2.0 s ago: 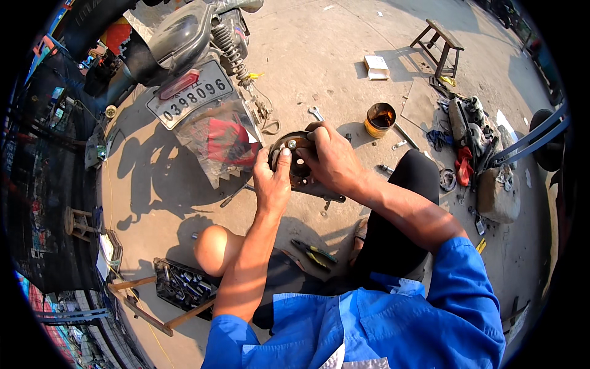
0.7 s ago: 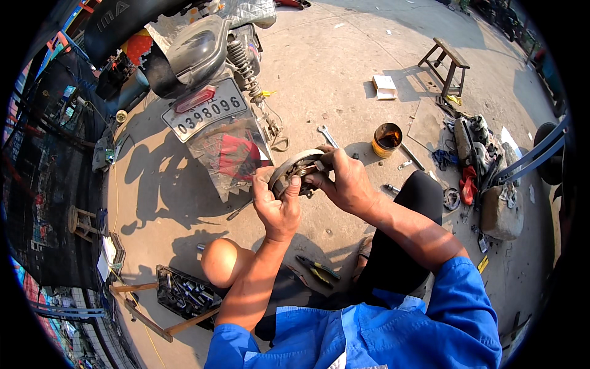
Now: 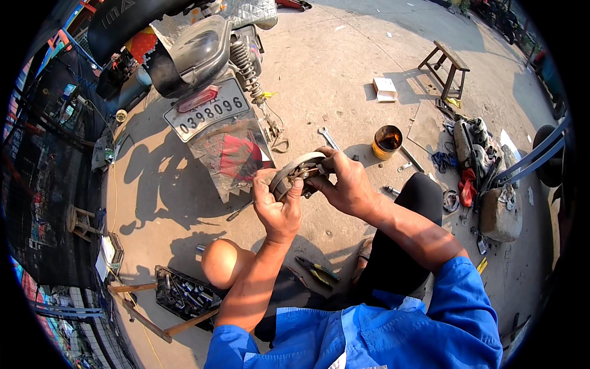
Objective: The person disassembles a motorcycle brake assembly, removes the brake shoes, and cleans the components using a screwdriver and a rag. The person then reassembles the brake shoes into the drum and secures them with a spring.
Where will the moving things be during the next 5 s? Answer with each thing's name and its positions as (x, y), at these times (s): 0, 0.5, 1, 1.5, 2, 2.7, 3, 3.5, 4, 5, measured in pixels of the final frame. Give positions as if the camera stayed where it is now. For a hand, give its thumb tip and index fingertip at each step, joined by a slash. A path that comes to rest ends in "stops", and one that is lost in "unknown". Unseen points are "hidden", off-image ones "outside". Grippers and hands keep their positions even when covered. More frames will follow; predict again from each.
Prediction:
left hand: (300, 179)/(283, 179) (304, 181)/(284, 181) (305, 180)/(285, 180) (304, 181)/(284, 178) (302, 180)/(283, 181) (308, 180)/(287, 183) (309, 179)/(288, 181) (307, 177)/(288, 178) (302, 175)/(289, 162) (305, 179)/(292, 168)

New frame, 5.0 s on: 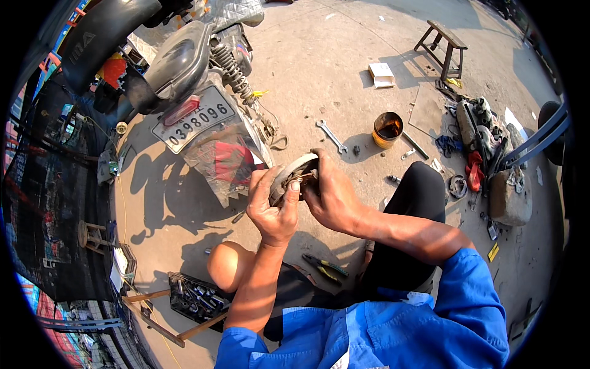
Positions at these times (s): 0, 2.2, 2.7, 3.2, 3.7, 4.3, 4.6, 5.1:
round metal drum brake backing plate: (295, 177) (294, 180) (295, 181) (297, 180) (297, 179) (296, 174) (299, 163) (301, 163)
left hand: (297, 181)/(282, 171) (280, 164)/(277, 165) (282, 164)/(279, 166) (285, 167)/(281, 165) (292, 181)/(276, 174) (288, 175)/(269, 164) (285, 170)/(289, 173) (283, 175)/(295, 178)
right hand: (307, 186)/(316, 154) (307, 176)/(315, 165) (308, 177)/(317, 166) (309, 178)/(317, 162) (313, 191)/(316, 173) (318, 183)/(317, 169) (322, 175)/(321, 162) (326, 168)/(321, 163)

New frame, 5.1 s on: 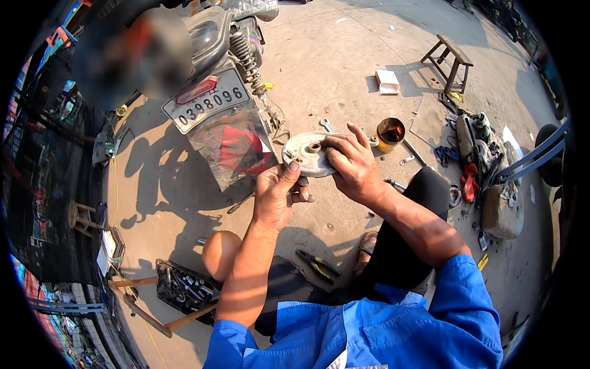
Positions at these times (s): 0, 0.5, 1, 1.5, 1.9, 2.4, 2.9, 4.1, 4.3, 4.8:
round metal drum brake backing plate: (311, 154) (307, 152) (295, 152) (301, 166) (305, 170) (306, 169) (313, 163) stops
small metal washer: hidden hidden hidden hidden hidden hidden hidden (309, 167) (307, 165) (295, 166)
left hand: (294, 164)/(304, 168) (290, 167)/(298, 164) (277, 165)/(285, 166) (283, 173)/(290, 177) (287, 177)/(292, 181) (289, 178)/(295, 180) (298, 174)/(304, 176) (309, 172)/(316, 175) (307, 171)/(314, 175) (294, 172)/(303, 174)
right hand: (334, 162)/(331, 156) (328, 162)/(324, 145) (388, 122)/(393, 108) (399, 155)/(400, 155) (391, 170)/(385, 159) (391, 170)/(393, 170) (381, 129)/(380, 130) (318, 171)/(314, 164) (322, 161)/(320, 152) (387, 136)/(387, 135)

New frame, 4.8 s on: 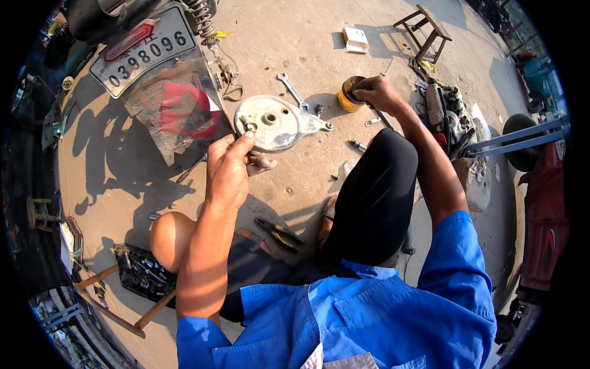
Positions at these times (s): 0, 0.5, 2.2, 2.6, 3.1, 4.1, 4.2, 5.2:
round metal drum brake backing plate: (270, 123) (265, 124) (282, 125) (276, 125) (267, 122) (261, 122) stops
small metal washer: (251, 126) (248, 131) (265, 124) (258, 127) (251, 125) hidden hidden hidden
left hand: (249, 134)/(260, 136) (248, 136)/(258, 137) (260, 130)/(267, 136) (270, 139)/(268, 131) stops
right hand: (355, 95)/(355, 94) (326, 150)/(325, 145) (284, 98)/(293, 96) (280, 97)/(292, 97) (277, 93)/(279, 85) (265, 129)/(262, 123) stops

